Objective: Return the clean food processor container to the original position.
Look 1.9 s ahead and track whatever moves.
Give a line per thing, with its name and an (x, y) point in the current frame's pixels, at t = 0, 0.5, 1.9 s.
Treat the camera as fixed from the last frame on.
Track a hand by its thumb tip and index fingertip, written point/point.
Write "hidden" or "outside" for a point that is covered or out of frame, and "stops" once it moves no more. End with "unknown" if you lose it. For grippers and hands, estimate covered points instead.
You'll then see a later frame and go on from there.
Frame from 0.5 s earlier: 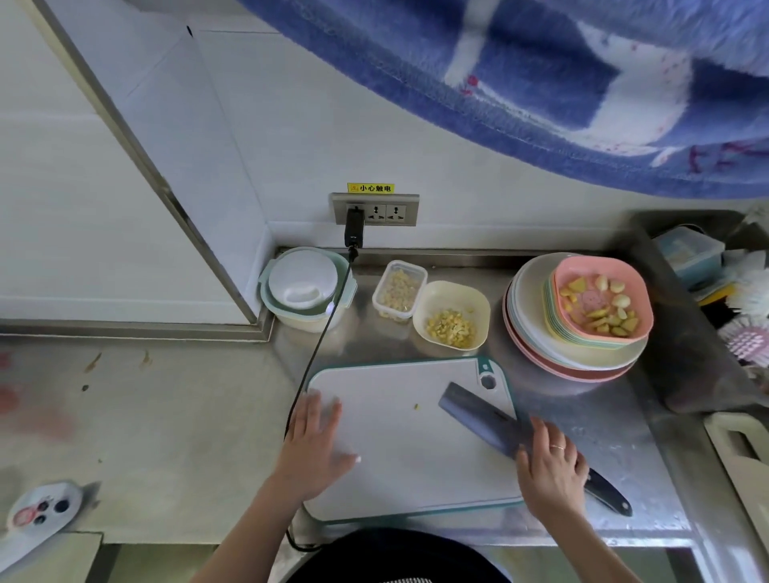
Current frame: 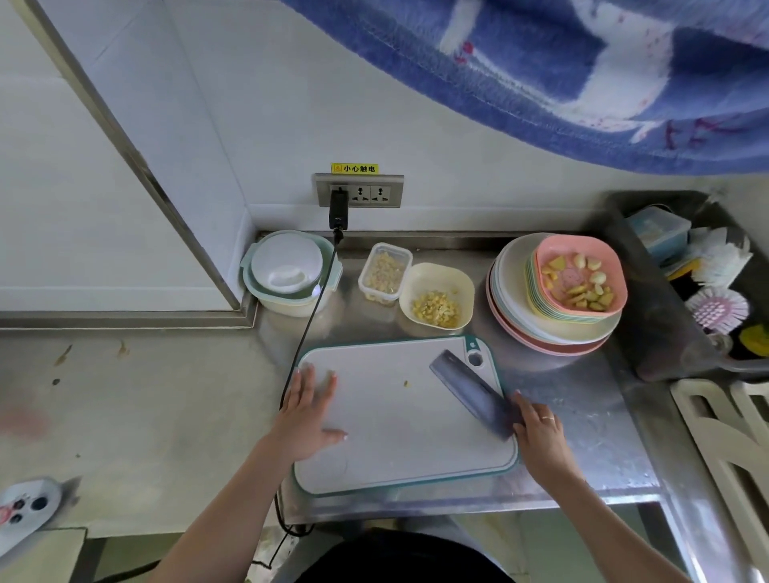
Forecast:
cleaver with black handle: (493, 409) (469, 412) (450, 404)
small clear rectangular container of minced food: (384, 273) (384, 273) (369, 259)
pale yellow bowl of chopped ginger: (436, 298) (436, 298) (423, 268)
left hand: (346, 430)/(329, 366) (347, 421)/(338, 352) (363, 305)/(384, 267)
right hand: (521, 424)/(520, 391) (490, 439)/(487, 404) (416, 315)/(416, 287)

